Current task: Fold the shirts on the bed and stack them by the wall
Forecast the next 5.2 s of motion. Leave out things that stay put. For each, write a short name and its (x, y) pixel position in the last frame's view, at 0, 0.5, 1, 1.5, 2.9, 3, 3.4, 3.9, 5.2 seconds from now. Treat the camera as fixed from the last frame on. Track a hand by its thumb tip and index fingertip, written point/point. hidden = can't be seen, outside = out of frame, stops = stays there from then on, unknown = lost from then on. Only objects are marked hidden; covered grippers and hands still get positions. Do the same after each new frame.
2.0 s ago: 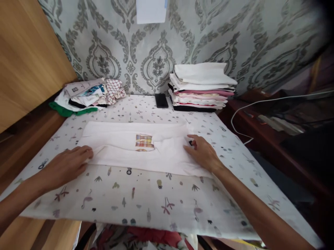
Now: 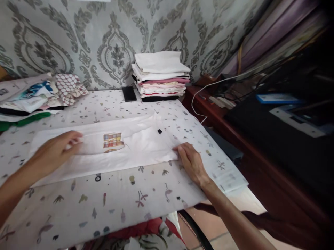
left hand: (93, 140)/(92, 137) (143, 133)/(139, 133) (141, 129)/(140, 131) (141, 128)/(139, 131) (66, 153)/(72, 145) (52, 152)/(59, 149) (27, 160)/(16, 168) (22, 152)/(19, 158) (24, 165)/(31, 156)
right hand: (179, 145)/(173, 150) (176, 154)/(174, 156) (177, 153)/(172, 146) (177, 154)/(172, 146) (135, 150)/(132, 138) (135, 151)/(132, 138) (134, 150)/(131, 139) (95, 176)/(85, 170) (93, 181)/(84, 176)

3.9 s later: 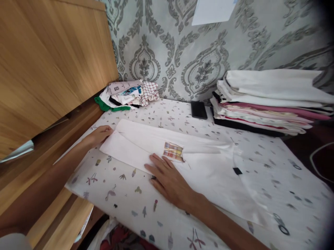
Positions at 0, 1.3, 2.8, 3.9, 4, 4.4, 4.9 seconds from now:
left hand: (116, 131)/(111, 133) (113, 140)/(116, 135) (214, 173)/(213, 158) (151, 146)/(157, 141) (159, 155)/(164, 148) (160, 146)/(160, 137) (148, 134)/(147, 129)
right hand: (153, 178)/(146, 167) (150, 182)/(144, 171) (269, 220)/(268, 223) (189, 153)/(184, 145) (178, 147)/(172, 140) (179, 143)/(176, 136) (178, 143)/(174, 137)

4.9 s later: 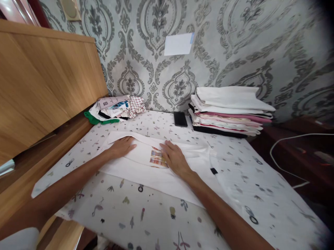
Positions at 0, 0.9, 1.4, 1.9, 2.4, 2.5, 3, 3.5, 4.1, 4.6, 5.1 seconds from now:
left hand: (135, 144)/(134, 139) (114, 123)/(112, 128) unknown
right hand: (162, 151)/(159, 145) (216, 149)/(214, 152) (207, 146)/(207, 149) (207, 145)/(209, 145) (163, 149)/(160, 150) (164, 147)/(161, 149) (163, 147)/(160, 148) (159, 148)/(155, 147) (156, 151)/(151, 145) (153, 154)/(150, 145) (153, 154)/(151, 145)

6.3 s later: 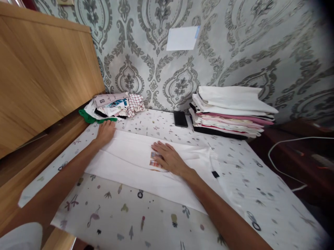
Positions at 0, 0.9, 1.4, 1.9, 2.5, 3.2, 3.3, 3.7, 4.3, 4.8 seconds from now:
left hand: (115, 128)/(116, 128) (137, 147)/(137, 141) (122, 142)/(118, 138) (109, 132)/(108, 135) (131, 142)/(132, 132) (127, 156)/(126, 157) (138, 165)/(136, 166) (149, 179)/(143, 175) (96, 161)/(93, 156) unknown
right hand: (153, 157)/(151, 147) (153, 157)/(151, 147) (153, 157)/(150, 147) (153, 157)/(150, 146) (139, 153)/(139, 142) (174, 159)/(168, 150) (186, 168)/(179, 158) (200, 190)/(197, 176) (221, 201)/(227, 198) (224, 200)/(227, 205)

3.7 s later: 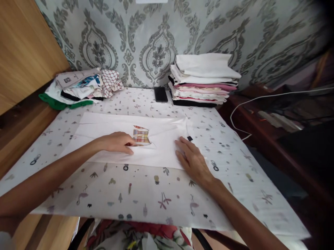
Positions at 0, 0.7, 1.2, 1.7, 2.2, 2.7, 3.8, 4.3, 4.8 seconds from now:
left hand: (133, 152)/(127, 150) (74, 146)/(69, 142) unknown
right hand: (178, 152)/(175, 142) (194, 156)/(198, 153) (195, 155)/(198, 158) (194, 153)/(197, 152) (169, 152)/(169, 137) (169, 153)/(168, 139) (203, 156)/(203, 146) (197, 152)/(200, 151) (200, 133)/(188, 127)

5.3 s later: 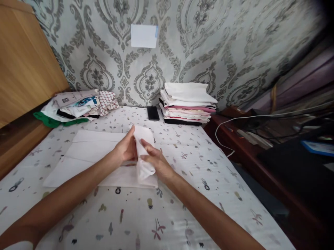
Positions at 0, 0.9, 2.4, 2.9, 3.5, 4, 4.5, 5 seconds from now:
white T-shirt with plaid print: (117, 158) (108, 158) (107, 159) (146, 159) (132, 162) (114, 161) (112, 160) (114, 163)
left hand: (135, 127)/(146, 136) (123, 147)/(126, 132) (130, 150)/(126, 139) (157, 149)/(150, 139) (132, 149)/(136, 148) (112, 147)/(116, 146) (101, 143)/(100, 134) (119, 140)/(118, 130)
right hand: (139, 154)/(136, 152) (119, 177)/(113, 168) (136, 148)/(141, 149) (168, 141)/(170, 136) (136, 137)/(137, 130) (109, 158)/(110, 149) (98, 195)/(94, 190) (117, 156)/(110, 155)

